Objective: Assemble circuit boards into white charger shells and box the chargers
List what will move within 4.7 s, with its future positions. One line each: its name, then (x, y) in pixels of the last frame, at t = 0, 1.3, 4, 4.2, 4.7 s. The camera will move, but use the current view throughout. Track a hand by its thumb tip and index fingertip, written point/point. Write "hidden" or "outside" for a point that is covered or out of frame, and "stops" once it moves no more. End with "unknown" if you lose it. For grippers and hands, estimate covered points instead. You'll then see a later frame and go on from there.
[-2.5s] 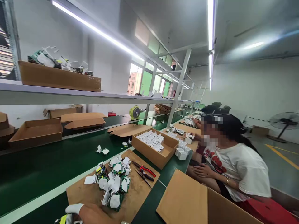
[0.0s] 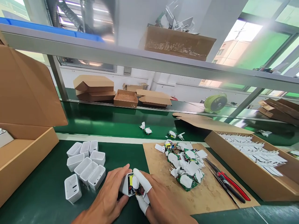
white charger shell: (126, 185) (128, 186) (139, 197) (137, 194) (135, 186)
circuit board with white plug cap: (134, 185) (125, 177) (135, 183) (134, 181) (134, 177)
left hand: (122, 191)/(128, 167) (126, 176)/(126, 168) (131, 181)/(135, 174) (129, 179)/(134, 169) (130, 183)/(138, 177)
right hand: (149, 202)/(133, 180) (142, 196)/(127, 178) (197, 172)/(189, 162) (142, 200)/(137, 185) (144, 201)/(135, 194)

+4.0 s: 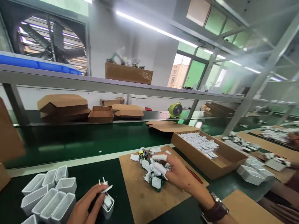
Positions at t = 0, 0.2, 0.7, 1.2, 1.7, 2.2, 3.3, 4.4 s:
white charger shell: (108, 207) (107, 205) (107, 199) (101, 197) (100, 192) (101, 185) (101, 189) (103, 186)
circuit board with white plug cap: (107, 196) (105, 194) (107, 191) (104, 190) (106, 181) (105, 169) (104, 180) (102, 180)
left hand: (102, 195)/(107, 186) (101, 194)/(106, 183) (101, 197)/(109, 188) (91, 199)/(100, 179) (79, 197)/(86, 182) (100, 201)/(94, 178) (100, 196)/(100, 173) (104, 190)/(107, 184)
right hand: (155, 166)/(150, 160) (113, 210)/(107, 196) (118, 213)/(109, 209) (118, 202)/(103, 196) (109, 194)/(99, 188) (102, 176)/(101, 176) (106, 191)/(100, 185) (107, 185)/(103, 180)

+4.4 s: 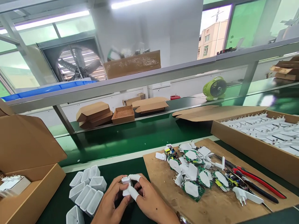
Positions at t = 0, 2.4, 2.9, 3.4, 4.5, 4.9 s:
white charger shell: (127, 190) (142, 161) stops
circuit board with white plug cap: (127, 183) (141, 156) stops
white charger shell: (95, 203) hidden hidden (109, 186) (109, 187) (107, 187)
circuit board with white plug cap: hidden hidden (173, 162) (145, 171) (113, 183) (111, 184)
right hand: (131, 190)/(127, 183) (152, 167)/(147, 151) (178, 169)/(172, 167) (144, 167)/(144, 165) (121, 187)/(111, 171) (122, 191)/(109, 174)

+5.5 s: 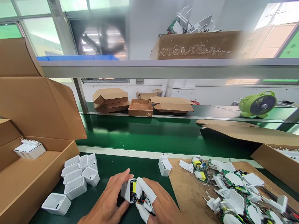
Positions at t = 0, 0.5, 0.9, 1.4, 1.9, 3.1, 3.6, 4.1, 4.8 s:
white charger shell: (128, 190) (127, 189) (126, 188) (127, 189) (127, 189) (133, 194) (135, 190) (133, 191) (138, 188)
circuit board with white plug cap: (137, 190) (136, 189) (137, 188) (136, 189) (136, 189) (134, 186) (137, 183) (136, 183) (141, 180)
left hand: (123, 196)/(127, 171) (125, 195)/(127, 170) (125, 195)/(127, 170) (125, 194)/(127, 171) (126, 195)/(128, 172) (131, 197)/(132, 176) (132, 183)/(128, 187) (123, 178)/(129, 173) (121, 186)/(127, 175)
right hand: (148, 204)/(137, 185) (156, 206)/(137, 181) (156, 212)/(138, 182) (156, 212)/(138, 189) (157, 209)/(139, 187) (143, 201)/(132, 192) (153, 204)/(147, 209) (149, 197)/(135, 192) (151, 200)/(137, 195)

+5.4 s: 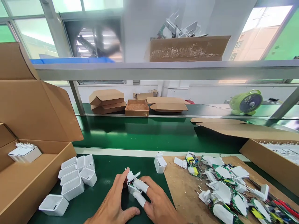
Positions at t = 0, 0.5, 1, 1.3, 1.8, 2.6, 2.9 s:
white charger shell: (132, 186) (135, 191) (132, 190) (137, 191) (136, 190) (151, 168) (154, 165)
circuit board with white plug cap: (133, 179) (130, 179) (133, 178) (137, 183) (136, 181) (149, 160) (153, 159)
left hand: (132, 208)/(128, 169) (133, 201)/(125, 175) (132, 197)/(133, 177) (132, 197)/(133, 178) (129, 198)/(134, 185) (151, 171)/(148, 165) (150, 171)/(151, 160)
right hand: (143, 197)/(133, 190) (138, 181)/(131, 183) (137, 197)/(137, 183) (137, 197)/(133, 192) (137, 198)/(134, 196) (164, 170)/(159, 161) (163, 175)/(158, 163)

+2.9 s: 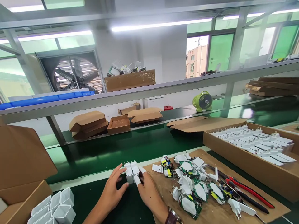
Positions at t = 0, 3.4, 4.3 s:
white charger shell: (65, 215) (106, 218) (105, 217)
left hand: (126, 182)/(127, 171) outside/(101, 192) outside/(102, 194)
right hand: (140, 182)/(135, 173) (133, 215)/(120, 198) (130, 218)/(119, 200)

